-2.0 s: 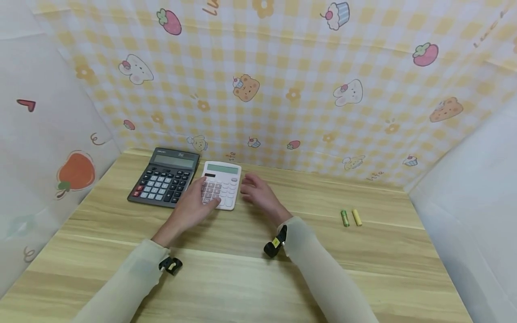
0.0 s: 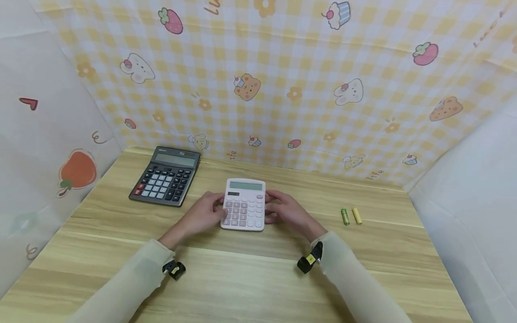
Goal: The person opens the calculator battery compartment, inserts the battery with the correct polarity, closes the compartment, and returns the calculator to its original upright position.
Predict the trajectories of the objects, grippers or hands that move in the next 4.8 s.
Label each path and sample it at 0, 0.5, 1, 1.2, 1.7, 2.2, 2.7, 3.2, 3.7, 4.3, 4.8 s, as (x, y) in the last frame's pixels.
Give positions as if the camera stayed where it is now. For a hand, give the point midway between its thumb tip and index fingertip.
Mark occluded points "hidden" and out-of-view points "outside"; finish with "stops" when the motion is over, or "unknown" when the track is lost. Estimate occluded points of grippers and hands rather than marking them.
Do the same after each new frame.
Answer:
pale pink calculator: (244, 205) (256, 213) (264, 220) (268, 223) (274, 228) (274, 227) (274, 227) (273, 228) (274, 228) (273, 224) (274, 221)
left hand: (222, 204) (233, 214) (243, 221) (246, 223) (253, 229) (251, 236) (251, 241) (253, 243) (252, 248) (252, 241) (253, 235)
right hand: (261, 199) (274, 208) (283, 215) (287, 218) (293, 222) (294, 208) (289, 203) (288, 205) (289, 205) (291, 203) (294, 201)

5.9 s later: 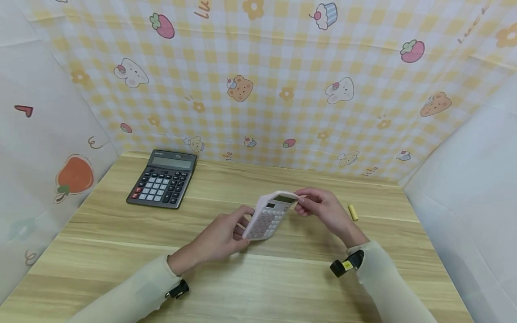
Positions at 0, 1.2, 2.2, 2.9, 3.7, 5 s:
pale pink calculator: (270, 215) (274, 224) (273, 231) (271, 234) stops
pale pink battery cover: hidden (282, 214) (281, 226) (281, 230) stops
right hand: (295, 198) (295, 207) (291, 220) (288, 227) stops

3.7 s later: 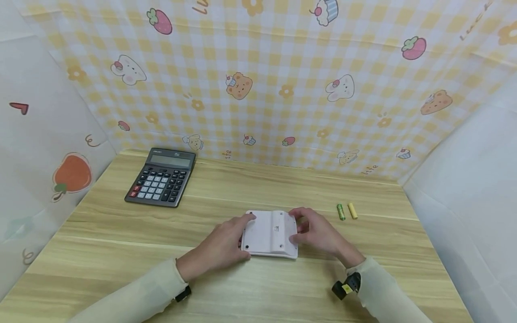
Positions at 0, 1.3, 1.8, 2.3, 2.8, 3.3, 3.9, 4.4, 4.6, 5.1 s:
left hand: (248, 238) (247, 237) (248, 237) (247, 237) (247, 238) (251, 235) (268, 234) stops
right hand: (287, 227) (286, 229) (286, 229) (285, 229) (286, 229) (285, 225) (272, 235) (270, 233) stops

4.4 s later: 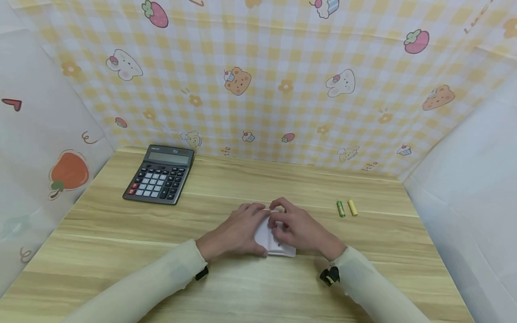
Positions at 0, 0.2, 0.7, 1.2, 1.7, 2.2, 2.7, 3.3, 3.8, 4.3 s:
right hand: (269, 231) (269, 230) (268, 229) (268, 231) (268, 230) (273, 235) (275, 232) (277, 233) (277, 234) (283, 233)

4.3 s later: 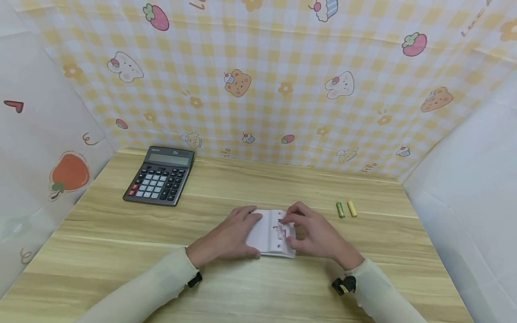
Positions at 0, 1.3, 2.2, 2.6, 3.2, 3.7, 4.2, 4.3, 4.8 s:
pale pink battery cover: (287, 231) (321, 232) stops
right hand: (283, 234) (318, 236) (320, 236) (320, 236) (327, 226) (341, 214) (340, 206) (339, 206) (336, 207)

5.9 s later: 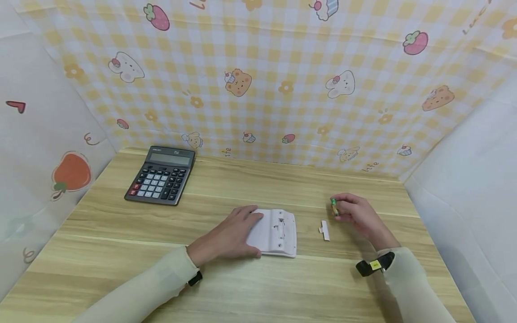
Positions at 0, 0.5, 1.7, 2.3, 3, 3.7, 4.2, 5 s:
green and gold battery: (334, 206) (323, 213) (291, 221) (284, 226) (283, 223) (281, 227) stops
right hand: (332, 202) (320, 209) (291, 219) (282, 223) (281, 218) (281, 221) (280, 223) (280, 238)

